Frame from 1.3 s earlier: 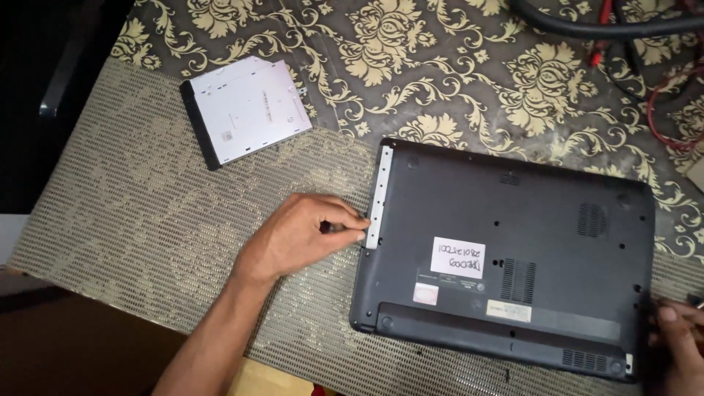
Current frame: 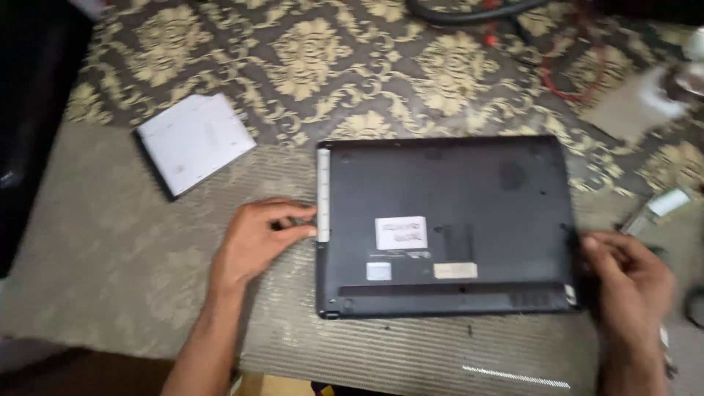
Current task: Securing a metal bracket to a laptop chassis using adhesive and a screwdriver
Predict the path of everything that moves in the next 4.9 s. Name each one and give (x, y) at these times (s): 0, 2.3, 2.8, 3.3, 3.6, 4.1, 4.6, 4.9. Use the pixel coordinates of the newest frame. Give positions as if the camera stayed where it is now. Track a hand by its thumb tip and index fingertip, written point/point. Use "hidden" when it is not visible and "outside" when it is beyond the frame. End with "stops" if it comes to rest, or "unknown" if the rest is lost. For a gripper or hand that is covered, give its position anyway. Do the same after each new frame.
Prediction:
white plastic cup with pink dots: hidden hidden hidden outside (664, 178) (687, 154) stops
small black, green and yellow box: hidden hidden hidden hidden (695, 147) (689, 139) outside outside

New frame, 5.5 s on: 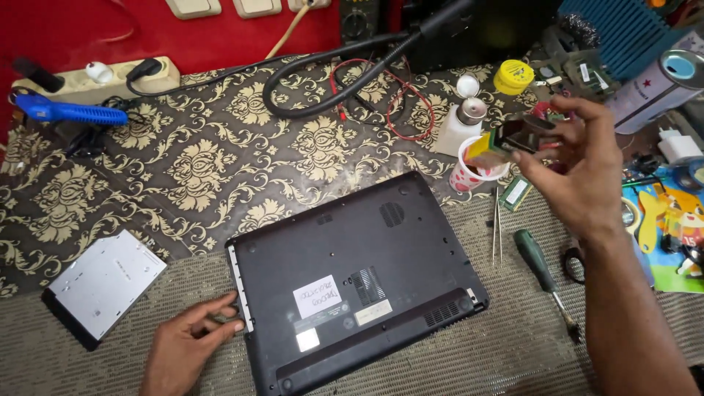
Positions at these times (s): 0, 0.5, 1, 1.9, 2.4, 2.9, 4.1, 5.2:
white plastic cup with pink dots: (473, 168) (473, 168) (478, 161) (531, 98) (487, 125) stops
small black, green and yellow box: (506, 142) (499, 150) (486, 146) (539, 74) hidden hidden hidden hidden
left hand: (237, 331)/(233, 293) (237, 333)/(232, 295) (238, 329)/(234, 294) (243, 323)/(234, 287) (242, 326)/(237, 294) (244, 327)/(239, 297) (244, 313)/(236, 293) (246, 313)/(237, 295)
right hand: (517, 156)/(558, 104) (506, 166)/(523, 133) (480, 181)/(530, 122) (520, 102)/(532, 75) (472, 206)/(471, 176) (368, 356)/(349, 324) (438, 230)/(436, 223) (447, 222)/(445, 217)

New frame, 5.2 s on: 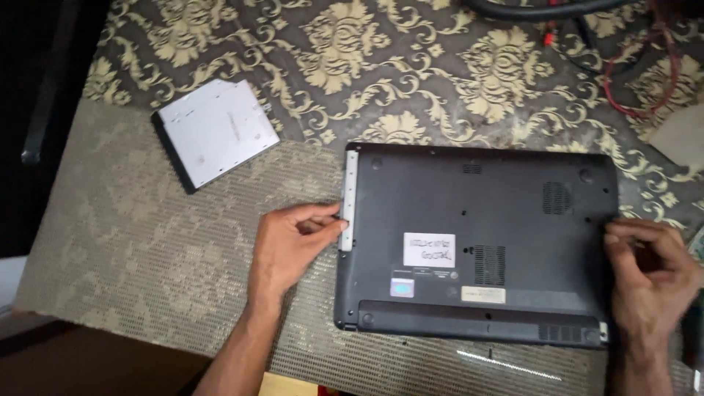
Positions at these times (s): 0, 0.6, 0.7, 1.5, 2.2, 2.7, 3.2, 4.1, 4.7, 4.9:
left hand: (344, 228)/(338, 205) (340, 225)/(337, 207) (340, 225)/(337, 208) (341, 218)/(339, 207) (344, 239)/(341, 207) (343, 224)/(340, 201) (340, 233)/(342, 209) (342, 240)/(343, 204) (337, 245)/(339, 204) (337, 244)/(339, 207)
right hand: (612, 233)/(614, 228) (619, 236)/(615, 231) (622, 240)/(617, 233) (626, 244)/(620, 231) (625, 237)/(625, 235) (624, 237)/(624, 234) (624, 240)/(624, 235) (625, 235)/(622, 230) (623, 240)/(615, 233) (626, 244)/(614, 235)

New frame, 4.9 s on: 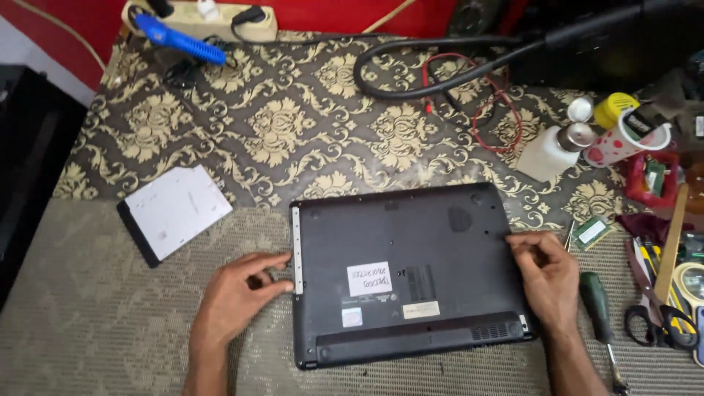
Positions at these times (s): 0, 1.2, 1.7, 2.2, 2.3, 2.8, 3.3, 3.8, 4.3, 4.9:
left hand: (291, 289)/(290, 256) (288, 283)/(288, 261) (285, 292)/(286, 261) (286, 283)/(287, 257) (288, 276)/(289, 249) (290, 247)/(295, 226) (296, 253)/(296, 232) (298, 252)/(297, 230) (297, 253)/(295, 211) (298, 254)/(296, 208)
right hand: (519, 246)/(510, 241) (486, 356)/(505, 302) (486, 357)/(505, 302) (486, 349)/(504, 294) (484, 345)/(503, 291) (481, 320)/(500, 277) (497, 333)/(510, 281) (495, 332)/(514, 282) (496, 335)/(515, 284) (504, 337)/(516, 284)

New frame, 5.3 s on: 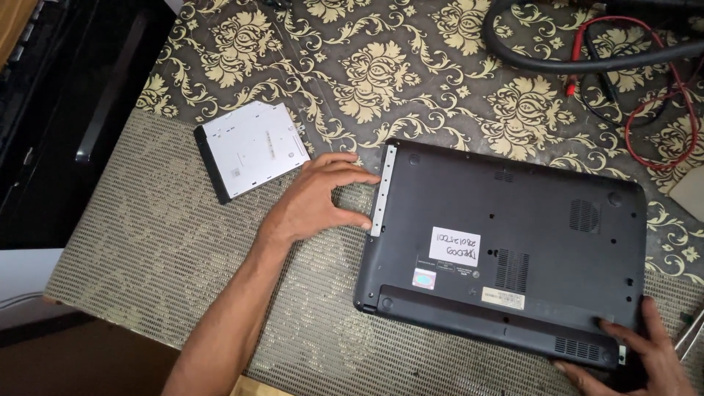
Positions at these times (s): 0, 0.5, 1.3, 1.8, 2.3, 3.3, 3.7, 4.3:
left hand: (369, 231)/(377, 179) (369, 231)/(377, 179) (370, 234)/(381, 163) (373, 234)/(379, 182) (373, 228)/(378, 189) (374, 212)/(374, 195) (377, 184)/(375, 182) (376, 181)/(377, 180)
right hand: (567, 374)/(607, 325) (568, 373)/(609, 323) (574, 382)/(607, 324) (571, 374)/(606, 326) (494, 215)/(488, 195) (387, 168)/(385, 145) (383, 164)/(385, 141) (386, 165)/(384, 139)

